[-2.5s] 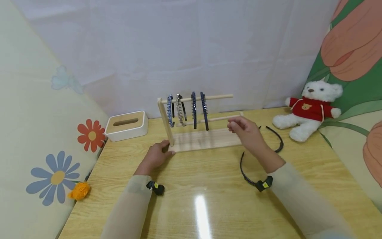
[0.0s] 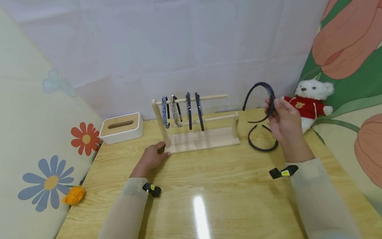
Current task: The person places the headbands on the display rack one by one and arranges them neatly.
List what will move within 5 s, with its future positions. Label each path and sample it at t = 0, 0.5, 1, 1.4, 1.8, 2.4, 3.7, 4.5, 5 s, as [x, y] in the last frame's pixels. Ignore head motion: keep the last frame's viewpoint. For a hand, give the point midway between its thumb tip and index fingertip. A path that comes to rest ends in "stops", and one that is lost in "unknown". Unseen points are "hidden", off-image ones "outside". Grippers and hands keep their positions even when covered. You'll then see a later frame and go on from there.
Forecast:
dark beaded toothed headband: [261, 101] [233, 103] [216, 107] [211, 108] stops
black toothed headband: [263, 139] [263, 139] [263, 139] [263, 139] [263, 139] [263, 139] [264, 138] [258, 140] [265, 125]
right hand: [258, 99] [228, 97] [205, 101] [199, 101] [199, 101] [200, 101] [255, 147] [248, 141] [261, 114]

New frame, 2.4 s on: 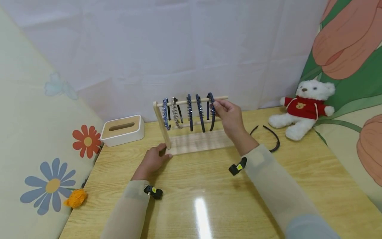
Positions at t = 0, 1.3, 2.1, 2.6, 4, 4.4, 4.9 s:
black toothed headband: [266, 139] [266, 139] [259, 142] [266, 126] [233, 106] [226, 106] [221, 106]
right hand: [201, 102] [256, 147] [249, 142] [262, 115] [223, 98] [214, 100] [213, 101]

